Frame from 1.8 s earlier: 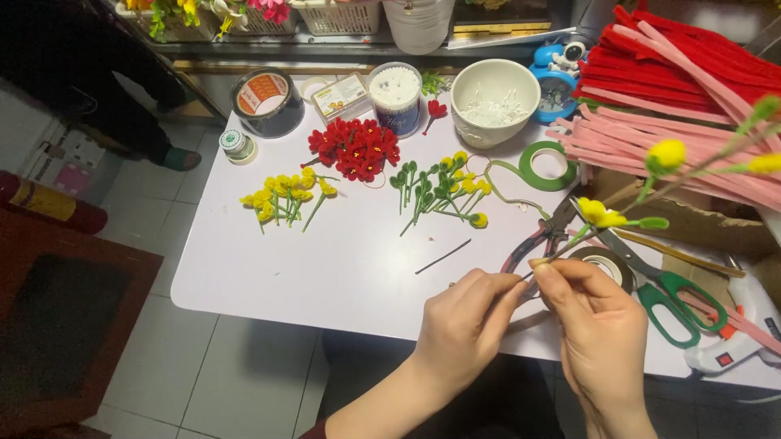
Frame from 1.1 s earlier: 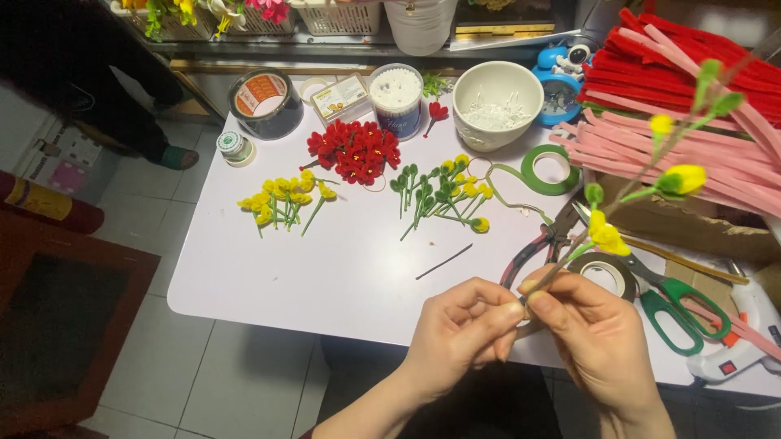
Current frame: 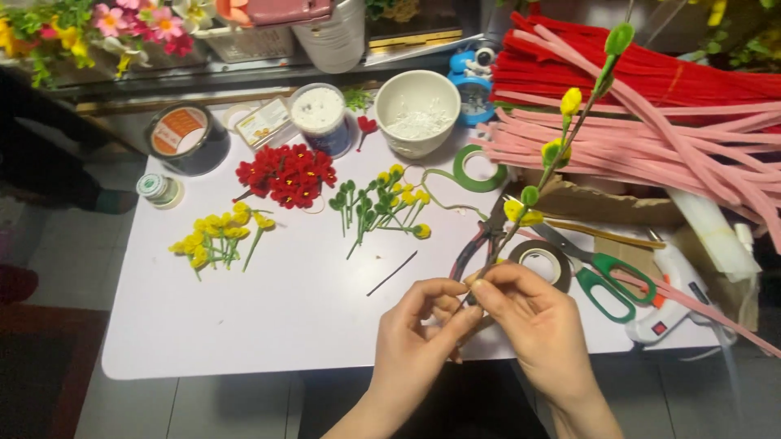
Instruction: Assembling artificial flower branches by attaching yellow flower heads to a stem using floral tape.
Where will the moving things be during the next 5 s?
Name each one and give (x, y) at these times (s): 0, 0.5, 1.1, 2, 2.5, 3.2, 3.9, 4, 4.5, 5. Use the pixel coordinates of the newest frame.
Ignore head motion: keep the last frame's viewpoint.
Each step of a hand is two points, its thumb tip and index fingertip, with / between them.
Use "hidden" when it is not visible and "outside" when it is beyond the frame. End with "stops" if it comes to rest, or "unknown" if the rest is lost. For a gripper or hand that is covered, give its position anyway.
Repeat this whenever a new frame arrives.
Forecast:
artificial branch with yellow flowers and green buds: (543, 183) (556, 199) (566, 192) (545, 186) (518, 176) (471, 170) (452, 204) (445, 206) (413, 193) (401, 186)
yellow flower head on green stem: (262, 226) (262, 226) (262, 226) (262, 226) (262, 226) (262, 226) (262, 226) (262, 226) (264, 220) (350, 212)
left hand: (477, 311)/(465, 295) (473, 301)/(479, 307) (475, 305)/(489, 284) (464, 293)/(479, 273) (443, 283)/(457, 263) (414, 279)/(424, 254) (385, 320)/(400, 295) (379, 326)/(392, 301) (355, 330)/(368, 303) (355, 317)/(366, 289)
right hand: (481, 290)/(481, 285) (485, 294)/(490, 292) (484, 303)/(491, 302) (511, 257)/(510, 232) (472, 284)/(468, 274) (454, 284)/(448, 268) (370, 238)/(371, 240) (340, 241)/(335, 237) (276, 249)/(278, 242) (351, 243)/(347, 217)

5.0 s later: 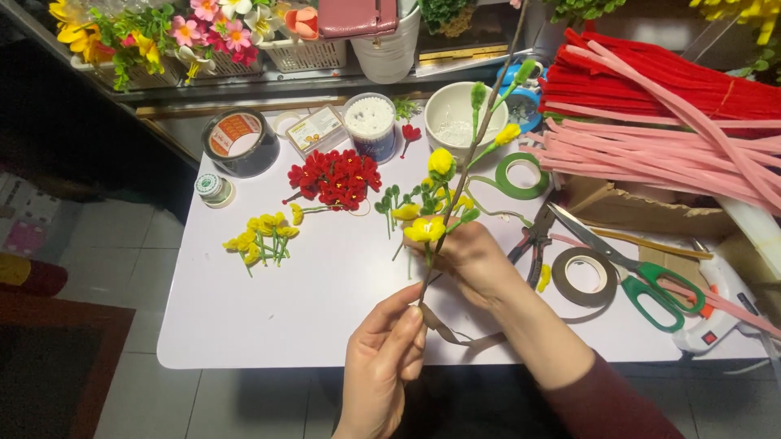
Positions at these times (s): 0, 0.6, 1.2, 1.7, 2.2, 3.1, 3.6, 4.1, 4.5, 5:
artificial branch with yellow flowers and green buds: (460, 189) (500, 193) (503, 190) (506, 194) (509, 191) (529, 199) (527, 187) (558, 201) (545, 197) (563, 208)
yellow flower head on green stem: (406, 213) (499, 244) (495, 262) (492, 265) (491, 266) (514, 265) (513, 265) (534, 271) (521, 263) (526, 277)
left hand: (415, 313)/(422, 287) (455, 312)/(456, 288) (457, 307)/(457, 321) (458, 308)/(460, 320) (461, 310)/(461, 320) (470, 308)/(472, 325) (476, 309)/(474, 327) (495, 325)/(498, 325) (483, 315)/(489, 321) (492, 328)/(499, 341)
right hand: (410, 242)/(401, 219) (489, 275)/(480, 260) (480, 290)/(481, 278) (476, 292)/(480, 277) (477, 293)/(483, 282) (492, 319)/(489, 312) (513, 328)/(495, 294) (515, 296)/(502, 279) (497, 316)/(512, 288) (508, 328)/(504, 293)

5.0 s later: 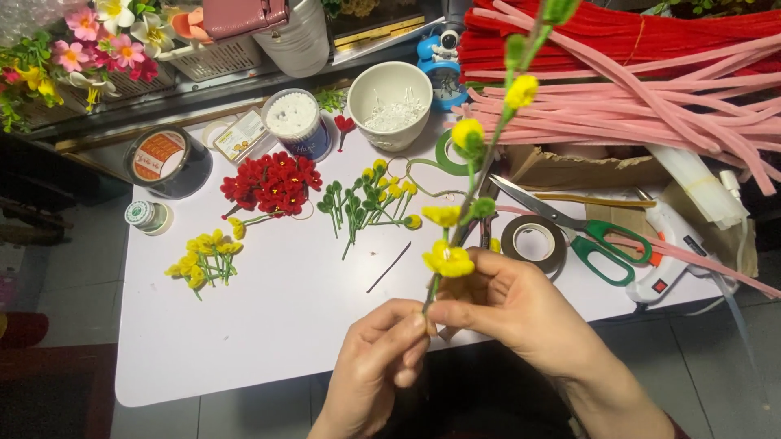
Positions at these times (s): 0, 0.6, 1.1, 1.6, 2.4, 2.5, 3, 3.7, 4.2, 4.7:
artificial branch with yellow flowers and green buds: (476, 183) (501, 168) (503, 172) (496, 175) (475, 167) (474, 174) (479, 172) (516, 172) (546, 167) (525, 171)
yellow flower head on green stem: (448, 261) (459, 234) (467, 244) (469, 249) (445, 246) (441, 253) (433, 240) (489, 254) (481, 234) (491, 229)
left hand: (422, 318)/(431, 329) (433, 298)/(431, 287) (435, 303)/(429, 301) (425, 298)/(432, 300) (410, 299)/(415, 306) (413, 307)/(419, 314) (412, 309)/(421, 318) (429, 308)/(433, 313) (453, 305)/(454, 300) (441, 283)/(452, 296)
right hand: (434, 316)/(432, 279) (440, 288)/(449, 274) (441, 288)/(450, 279) (437, 288)/(441, 280) (428, 296)/(430, 281) (429, 302)/(422, 262) (429, 296)/(435, 294) (446, 289)/(446, 281) (461, 285)/(469, 281) (460, 282)/(461, 279)

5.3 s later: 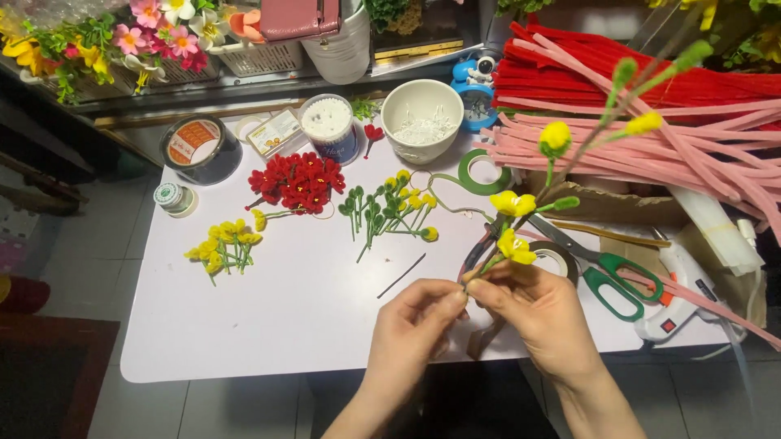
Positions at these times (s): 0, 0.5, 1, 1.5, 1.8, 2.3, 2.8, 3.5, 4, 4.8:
artificial branch with yellow flowers and green buds: (549, 185) (528, 189) (551, 178) (571, 186) (561, 195) (547, 188) (541, 192) (489, 179) (554, 189) (532, 174)
yellow flower head on green stem: (514, 249) (489, 236) (500, 220) (545, 252) (520, 251) (490, 248) (510, 233) (460, 211) (511, 216) (501, 214)
left hand: (461, 298)/(463, 297) (452, 297)/(452, 291) (468, 310)/(451, 304) (462, 324)/(462, 336) (453, 295)/(445, 282) (457, 331)/(457, 339) (438, 314)/(438, 325) (435, 313)/(436, 323) (451, 302)/(447, 310) (453, 306)/(453, 314)
right hand: (475, 291)/(474, 277) (463, 287)/(459, 284) (478, 281)/(476, 276) (482, 310)/(480, 299) (465, 289)/(466, 293) (471, 321)/(464, 315) (460, 287)/(462, 280) (449, 292)/(447, 285) (471, 283)/(474, 280) (468, 288)/(468, 283)

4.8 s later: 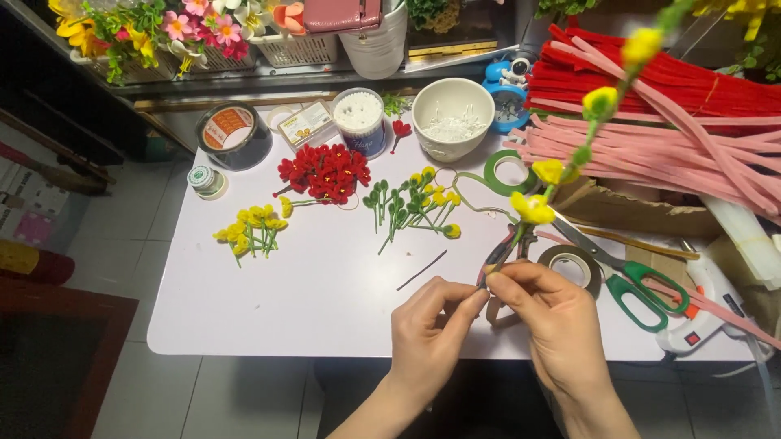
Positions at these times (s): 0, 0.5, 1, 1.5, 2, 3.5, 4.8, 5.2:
artificial branch with yellow flowers and green buds: (567, 171) (593, 170) (549, 168) (560, 167) (541, 165) (550, 171) (481, 167) (494, 169)
yellow flower head on green stem: (532, 210) (544, 205) (532, 213) (533, 204) (513, 208) (544, 198) (492, 175) (500, 179)
yellow flower head on green stem: hidden hidden hidden hidden hidden (500, 211) (452, 196) (458, 196)
left hand: (480, 296)/(479, 304) (496, 302)/(481, 294) (486, 305)/(495, 324) (474, 292)/(482, 267) (463, 292)/(470, 267) (471, 303)/(475, 277) (446, 288)/(450, 265) (445, 282)/(452, 264)
right hand: (494, 281)/(493, 277) (498, 278)/(502, 273) (497, 294)/(502, 302) (489, 281)/(487, 275) (488, 281)/(484, 269) (540, 246)/(525, 265) (464, 274)/(463, 272) (463, 276)/(460, 272)

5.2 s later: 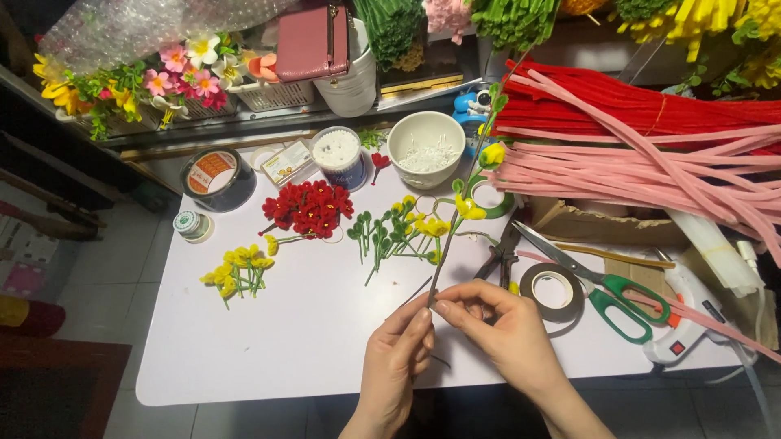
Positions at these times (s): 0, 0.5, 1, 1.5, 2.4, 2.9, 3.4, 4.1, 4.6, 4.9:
artificial branch with yellow flowers and green buds: (464, 201) (463, 202) (455, 200) (417, 205) (422, 188) (431, 194) (439, 197) (434, 191) (411, 212) (396, 207)
yellow flower head on green stem: (470, 210) (449, 206) (460, 211) (423, 229) (427, 219) (437, 217) (429, 213) (416, 210) (418, 222) (405, 229)
yellow flower head on green stem: (433, 228) (460, 236) (429, 230) (392, 249) (396, 239) (406, 233) (418, 231) (431, 231) (386, 241) (368, 252)
round yellow bud on green stem: (434, 257) (434, 257) (434, 257) (434, 257) (447, 250) (470, 235) (471, 248) (460, 259) hidden hidden
left hand: (427, 314)/(434, 295) (427, 313)/(427, 296) (420, 307)/(424, 295) (391, 323)/(394, 309) (393, 312)/(395, 298) (398, 310)/(400, 294) (398, 311)/(407, 296) (401, 311)/(411, 296) (381, 321)/(387, 306) (366, 335)/(371, 321)
right hand: (442, 309)/(439, 304) (444, 314)/(441, 306) (443, 316)/(440, 310) (435, 276)/(440, 282) (433, 254)/(434, 249) (456, 238)/(456, 225) (456, 256)/(454, 240) (444, 270)/(445, 252) (355, 263)/(356, 257) (285, 257)/(282, 249)

